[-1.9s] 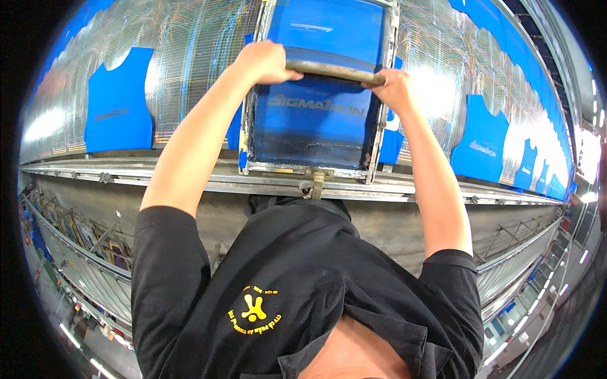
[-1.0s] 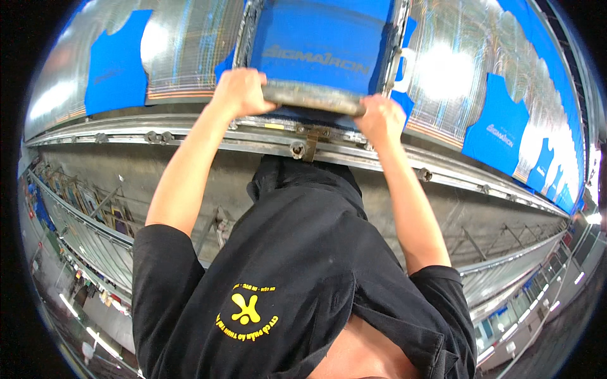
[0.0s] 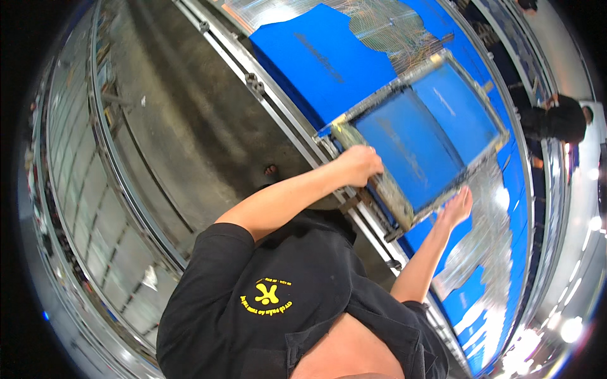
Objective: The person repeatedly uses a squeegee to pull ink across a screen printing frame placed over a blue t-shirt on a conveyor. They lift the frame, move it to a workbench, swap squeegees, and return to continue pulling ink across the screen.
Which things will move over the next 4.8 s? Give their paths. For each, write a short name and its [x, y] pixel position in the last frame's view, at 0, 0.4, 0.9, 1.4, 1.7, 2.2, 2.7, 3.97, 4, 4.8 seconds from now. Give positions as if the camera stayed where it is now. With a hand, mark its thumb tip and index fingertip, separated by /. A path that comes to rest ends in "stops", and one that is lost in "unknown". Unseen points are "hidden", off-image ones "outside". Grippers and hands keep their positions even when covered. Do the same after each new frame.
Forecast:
screen printing frame with blue mesh: [420, 140] [370, 72] [340, 56] [343, 58] stops
wooden squeegee with black-inked blade: [376, 177] [318, 103] [300, 68] [334, 55] [343, 54] [294, 75] [351, 49] [304, 77] [311, 71] [356, 52]
left hand: [362, 176]/[376, 172] [306, 102]/[321, 98] [290, 61]/[302, 62] [322, 54]/[338, 53] [338, 51]/[348, 52] [283, 68]/[303, 72] [346, 47]/[355, 48] [284, 60]/[283, 50] [286, 58]/[283, 47] [337, 38]/[333, 27]
right hand: [466, 188]/[465, 187] [410, 117]/[412, 122] [380, 91]/[384, 100] [388, 100]/[383, 102] [391, 97]/[384, 99] [389, 96]/[384, 100] [392, 100]/[383, 104] [327, 104]/[334, 102] [330, 101]/[338, 101] [370, 77]/[380, 79]

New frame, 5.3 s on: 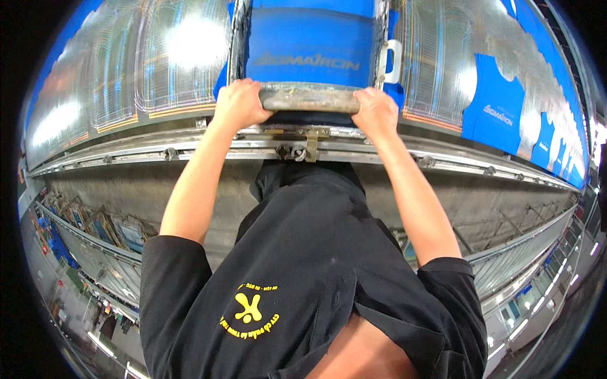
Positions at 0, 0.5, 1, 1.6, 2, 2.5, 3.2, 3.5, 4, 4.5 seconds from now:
screen printing frame with blue mesh: [309, 33] [309, 33] [309, 33] [309, 33] [309, 33] [313, 24] [315, 22] [313, 22] [317, 22] outside
wooden squeegee with black-inked blade: [308, 99] [313, 31] [316, 17] [308, 104] [306, 102] [312, 48] [306, 109] [307, 125] [329, 83] [232, 58]
left hand: [270, 113]/[256, 95] [282, 42]/[253, 39] [282, 22]/[257, 18] [274, 116]/[263, 93] [292, 108]/[305, 93] [297, 64]/[312, 42] [296, 127]/[309, 102] [297, 143]/[309, 120] [312, 112]/[283, 98] [186, 55]/[241, 32]
right hand: [358, 110]/[357, 100] [364, 41]/[370, 37] [355, 26]/[365, 19] [349, 109]/[364, 92] [389, 35]/[388, 41] [401, 37]/[397, 39] [401, 37]/[399, 36] [399, 37]/[398, 35] [408, 34]/[404, 36] [455, 0]/outside

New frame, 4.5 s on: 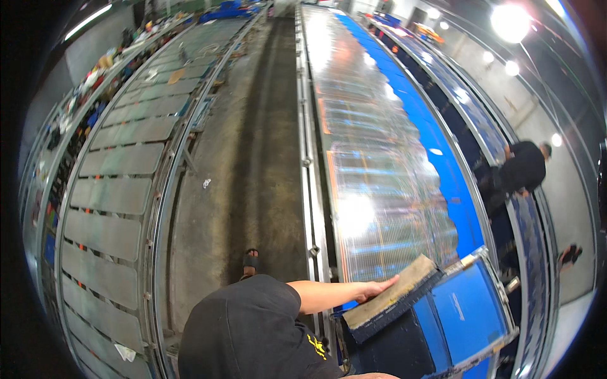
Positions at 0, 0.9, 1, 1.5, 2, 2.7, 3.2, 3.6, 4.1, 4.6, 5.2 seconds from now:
screen printing frame with blue mesh: [436, 327] [328, 74] [319, 59] [268, 21] [297, 19] [295, 7] [305, 5] outside outside outside [263, 3]
wooden squeegee with black-inked blade: [394, 298] [287, 75] [276, 63] [240, 34] [277, 21] [281, 10] [296, 8] [286, 4] [285, 1] [266, 3] [257, 7]
left hand: [400, 276]/[405, 297] [278, 63]/[292, 74] [267, 51]/[279, 63] [233, 32]/[244, 32] [272, 18]/[280, 20] [277, 8]/[283, 10] [293, 5]/[298, 7] [283, 3]/[287, 3] [282, 0]/[286, 1] [263, 1]/[266, 3] [256, 6]/[256, 8]
right hand: [449, 367]/[448, 361] [377, 116]/[378, 124] [363, 89]/[358, 93] [300, 31]/[298, 34] [319, 33]/[314, 38] [313, 15]/[309, 18] [320, 13]/[318, 16] [311, 5]/[309, 8] [309, 3]/[307, 6] outside [268, 1]/[270, 3]

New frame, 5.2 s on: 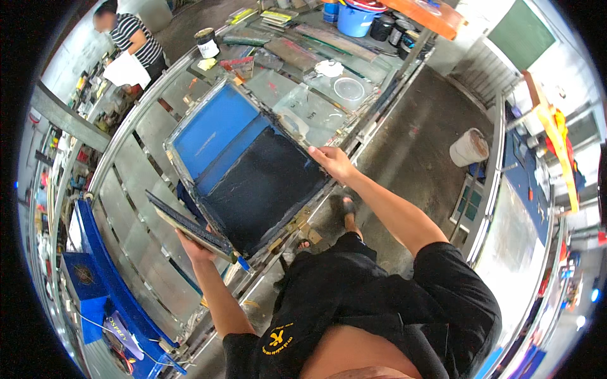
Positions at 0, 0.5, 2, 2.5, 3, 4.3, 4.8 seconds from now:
screen printing frame with blue mesh: [249, 169] [246, 156] [238, 175] stops
wooden squeegee with black-inked blade: [190, 227] [189, 245] [221, 335] [238, 342] [254, 349] [317, 302] [297, 300]
wooden squeegee with green blade: [332, 57] [332, 57] [332, 57] [332, 57] [332, 57] [323, 41] [340, 71]
left hand: [176, 229]/[192, 218] [177, 251]/[188, 240] [209, 340]/[208, 314] unknown
right hand: [310, 150]/[320, 166] [305, 151]/[305, 151] unknown

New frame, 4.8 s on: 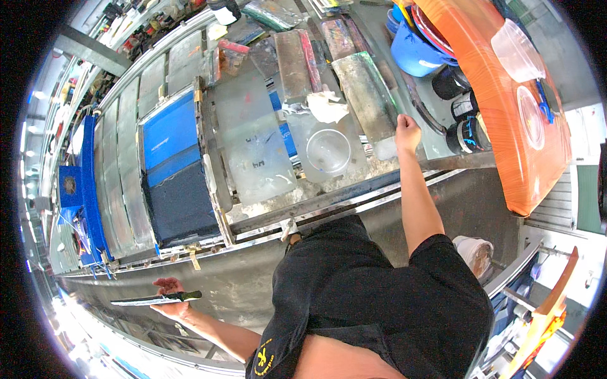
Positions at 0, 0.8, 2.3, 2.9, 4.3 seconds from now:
wooden squeegee with black-inked blade: [156, 299] [163, 192] [161, 233] [149, 272] [134, 234]
wooden squeegee with green blade: [366, 95] [330, 71] [382, 101] [385, 187] [386, 181]
left hand: [148, 301]/[159, 296] [140, 204]/[156, 189] [137, 247]/[147, 232] [137, 272]/[147, 266] [119, 243]/[131, 231]
right hand: [397, 112]/[402, 113] [363, 110]/[355, 91] [396, 141]/[389, 132] [395, 199]/[398, 196] [242, 212]/[249, 205]

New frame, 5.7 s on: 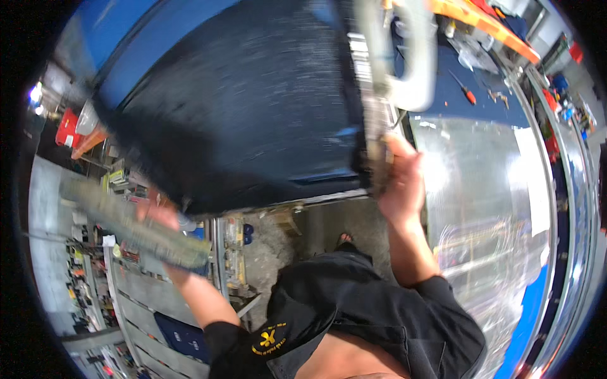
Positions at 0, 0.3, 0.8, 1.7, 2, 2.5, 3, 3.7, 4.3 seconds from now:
screen printing frame with blue mesh: [218, 38] [369, 1] outside [328, 27] [326, 54] [302, 120] [291, 139] [285, 145] [285, 145]
wooden squeegee with black-inked blade: [138, 226] [262, 77] [311, 38] [301, 85] [319, 117] [339, 187] [351, 155] [348, 109] outside
left hand: [138, 224]/[143, 229] [237, 68]/[266, 70] [293, 30]/[314, 34] [277, 89]/[296, 81] [294, 126]/[312, 117] [328, 206]/[337, 199] [333, 172]/[346, 178] [327, 138]/[352, 112] outside
right hand: [407, 150]/[367, 135] [496, 134]/[465, 111] [425, 41]/[422, 48] [417, 22]/[413, 33] [404, 31]/[406, 44] [361, 62]/[368, 72] [340, 88]/[345, 98] [373, 66]/[375, 76] [383, 174]/[380, 177]

